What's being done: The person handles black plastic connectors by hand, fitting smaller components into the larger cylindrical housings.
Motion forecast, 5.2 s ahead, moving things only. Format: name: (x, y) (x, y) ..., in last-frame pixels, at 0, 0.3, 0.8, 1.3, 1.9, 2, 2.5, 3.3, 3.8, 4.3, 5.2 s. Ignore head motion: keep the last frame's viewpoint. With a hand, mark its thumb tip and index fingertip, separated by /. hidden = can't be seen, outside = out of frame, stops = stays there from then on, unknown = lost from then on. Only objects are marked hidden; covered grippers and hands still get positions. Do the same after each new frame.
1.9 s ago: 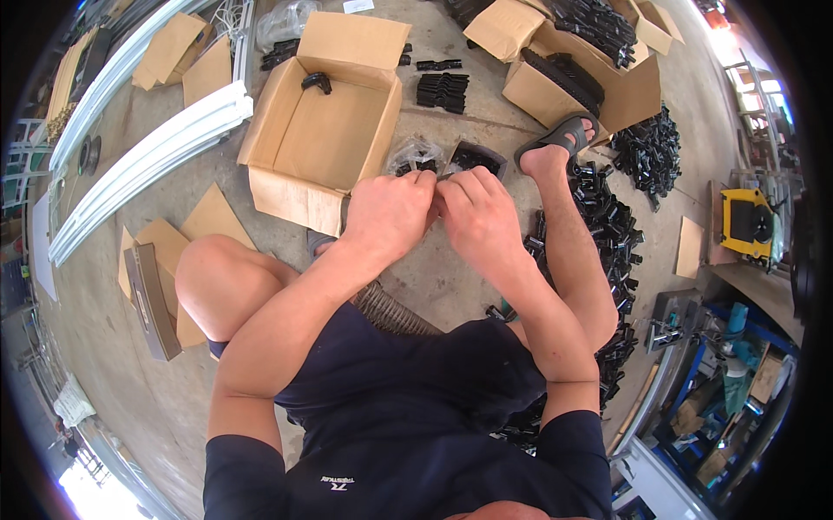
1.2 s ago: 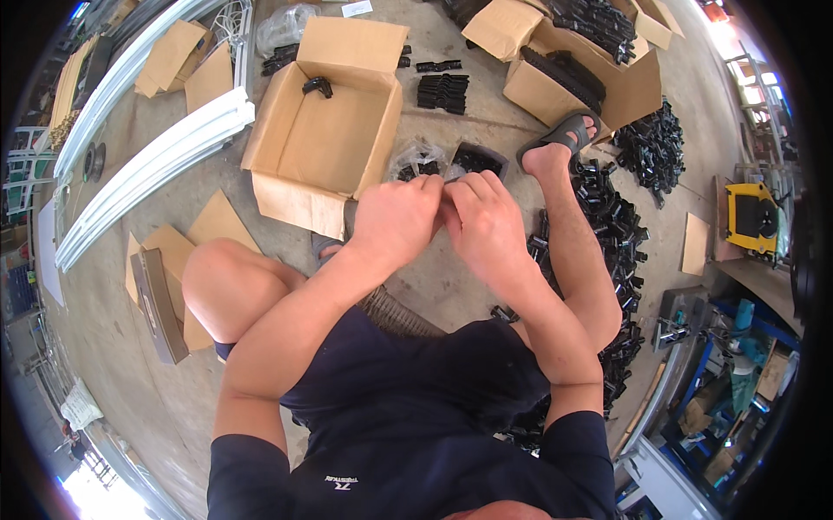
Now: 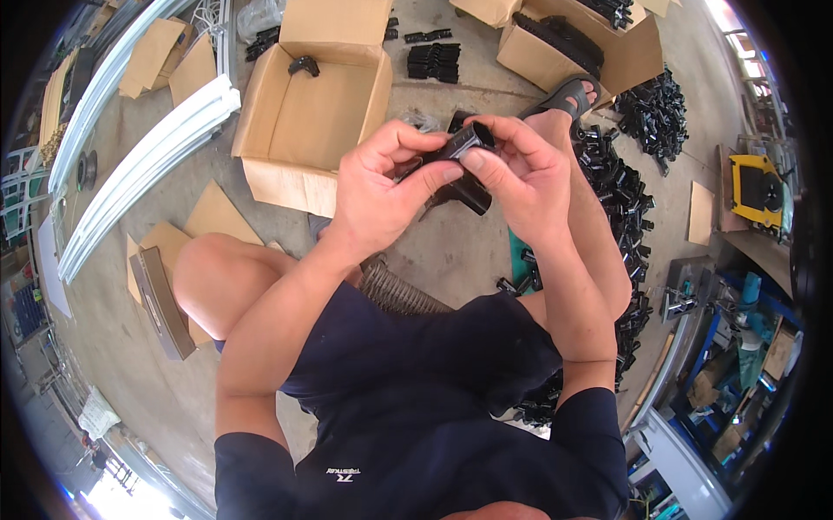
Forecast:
black multi-way pipe connector: (449, 169) (370, 105) (304, 96) (340, 114) (443, 141) (447, 142) (446, 141) (449, 144) (454, 148) (460, 149) (460, 151)
left hand: (452, 168)/(444, 144) (339, 86)/(349, 73) (271, 82)/(285, 77) (312, 97)/(319, 92) (436, 123)/(426, 110) (440, 126)/(430, 112) (442, 126)/(432, 113) (447, 128)/(434, 114) (447, 131)/(436, 119) (454, 134)/(442, 120) (456, 135)/(446, 120)
right hand: (475, 151)/(472, 121) (432, 133)/(432, 131) (393, 156)/(385, 149) (401, 162)/(403, 160) (465, 133)/(461, 126) (464, 133)/(460, 128) (461, 133)/(458, 131) (463, 142)/(464, 145) (464, 141)/(461, 147) (472, 144)/(471, 148) (479, 148)/(481, 146)

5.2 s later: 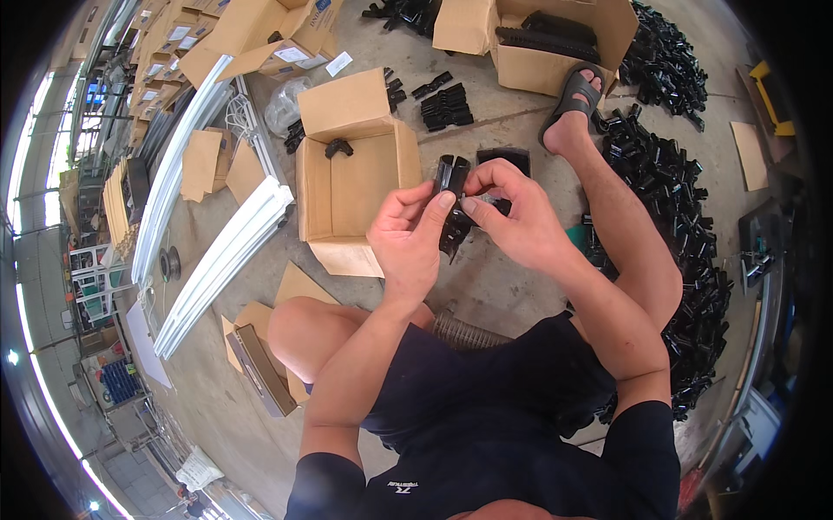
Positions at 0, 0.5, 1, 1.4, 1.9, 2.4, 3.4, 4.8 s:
black multi-way pipe connector: (456, 208) (457, 207) (459, 206) (446, 203) (457, 189) (479, 177) (450, 206) (455, 204)
left hand: (445, 196)/(436, 185) (447, 199)/(437, 186) (448, 198)/(438, 184) (429, 187)/(425, 178) (437, 201)/(426, 157) (465, 238)/(468, 183) (452, 212)/(446, 175) (454, 214)/(428, 161)
right hand: (471, 200)/(475, 196) (472, 201)/(476, 197) (472, 200)/(477, 195) (457, 208)/(460, 198) (475, 175)/(466, 172) (500, 156)/(485, 161) (462, 220)/(456, 190) (467, 220)/(463, 175)

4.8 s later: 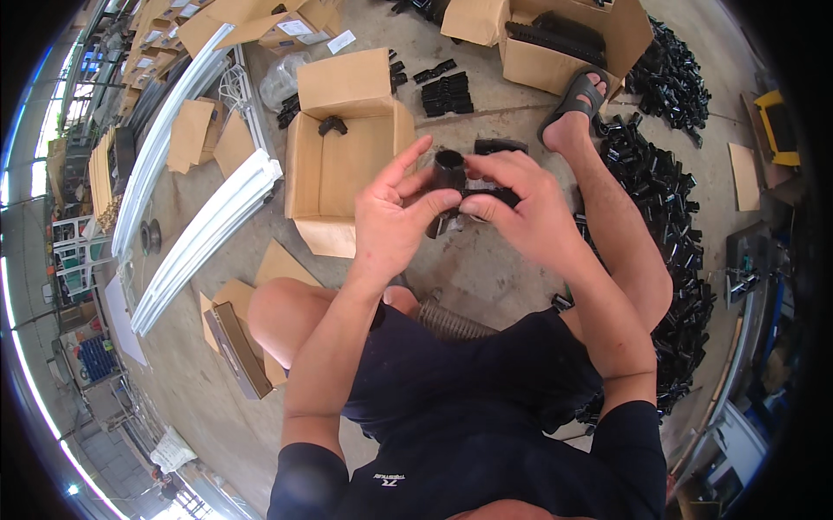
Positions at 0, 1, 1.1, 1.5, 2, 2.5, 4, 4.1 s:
black multi-way pipe connector: (457, 188) (473, 200) (471, 195) (378, 179) (373, 184) (393, 150) (404, 168) (402, 170)
left hand: (455, 198)/(432, 142) (474, 214)/(475, 184) (471, 210)/(473, 182) (387, 197)/(390, 170) (368, 197)/(361, 187) (394, 168)/(382, 147) (420, 193)/(398, 153) (416, 193)/(395, 156)
right hand: (469, 205)/(468, 160) (473, 197)/(471, 167) (473, 191)/(469, 163) (489, 159)/(488, 153) (495, 197)/(497, 191) (450, 144)/(446, 130) (432, 165)/(429, 124) (429, 163)/(426, 124)

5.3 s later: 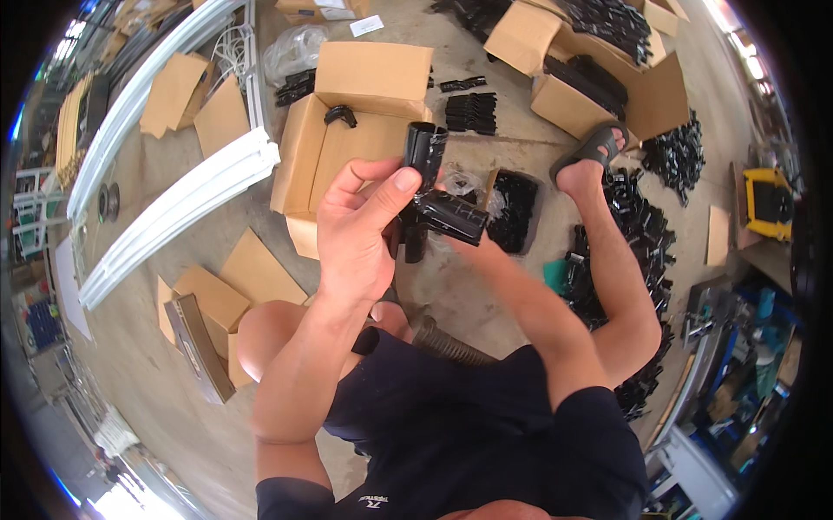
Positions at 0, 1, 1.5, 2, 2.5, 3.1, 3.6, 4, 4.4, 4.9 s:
black multi-way pipe connector: (428, 192) (510, 225) (508, 226) (511, 223) (517, 228) (518, 228) (518, 228) (520, 230) stops
left hand: (410, 174)/(409, 166) (508, 213)/(498, 205) (508, 215)/(496, 205) (510, 212)/(497, 202) (515, 217)/(504, 204) stops
right hand: (442, 215)/(439, 207) (524, 214)/(518, 210) (521, 218)/(515, 215) (526, 221)/(518, 223) (528, 224)/(524, 223) (531, 224)/(528, 220) (529, 224)/(529, 220) (532, 226)/(530, 221) (536, 227)/(535, 223) (539, 226)/(536, 225)

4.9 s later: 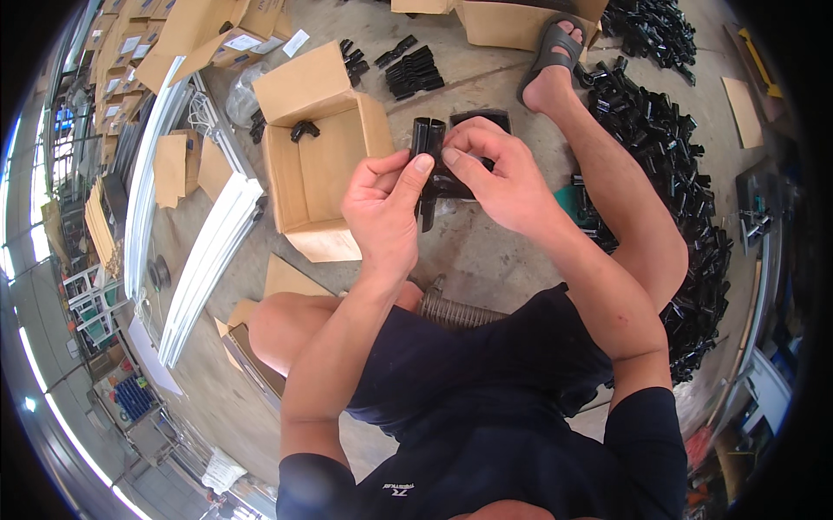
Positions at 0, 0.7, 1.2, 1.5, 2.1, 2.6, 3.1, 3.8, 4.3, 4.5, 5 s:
black multi-way pipe connector: (433, 172) (411, 163) (720, 283) hidden hidden hidden hidden hidden hidden hidden hidden
black angled pipe connector: (305, 130) (305, 130) (305, 130) (305, 130) (305, 130) (308, 129) (345, 141) (437, 130) (463, 141) (464, 129) (454, 134)
left hand: (419, 162)/(407, 154) (353, 148)/(360, 141) (352, 188)/(397, 160) (314, 225)/(370, 200) (127, 213)/(135, 185) (130, 306)/(127, 279) (148, 281)/(155, 256) (437, 140)/(447, 130) (481, 170)/(482, 149) (466, 156)/(462, 135) (439, 143)/(444, 132)
right hand: (448, 161)/(454, 160) (423, 177)/(417, 152) (743, 285)/(742, 275) (693, 372)/(691, 381) (590, 83)/(582, 74) (315, 141)/(318, 134) (353, 147)/(351, 146) (459, 182)/(448, 170) (480, 149)/(468, 117) (493, 130)/(486, 84) (474, 147)/(473, 100)

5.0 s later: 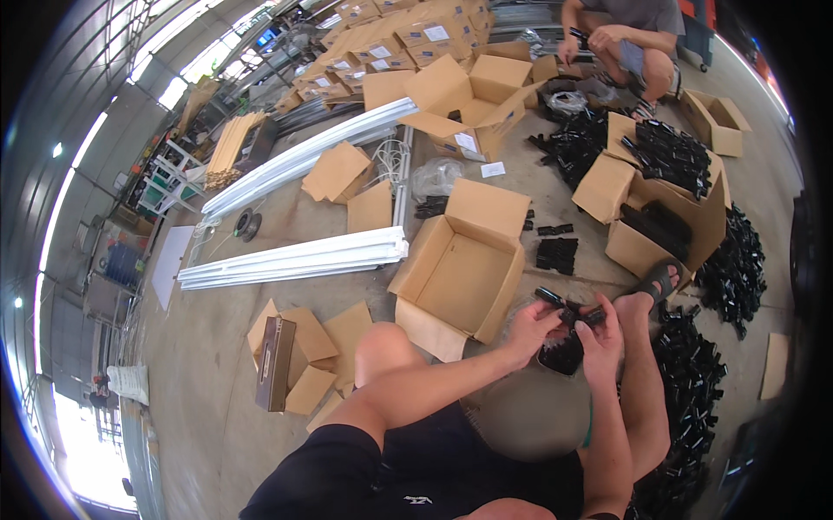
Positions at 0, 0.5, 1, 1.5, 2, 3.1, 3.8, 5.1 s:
black angled pipe connector: (570, 312) (577, 304) (573, 303) (591, 304) (597, 310) (597, 316) (575, 306) (473, 269)
left hand: (561, 312)/(566, 307) (560, 307)/(565, 301) (556, 317)/(561, 305) (561, 312)/(565, 299) (568, 322)/(577, 309) (567, 333)/(569, 309) (561, 322)/(557, 292) (539, 283)/(517, 244)
right hand: (580, 326)/(595, 297) (584, 323)/(585, 310) (560, 330)/(567, 316) (559, 330)/(569, 318) (556, 337)/(562, 331) (572, 323)/(569, 315) (599, 306)/(583, 304) (524, 358)/(522, 363)

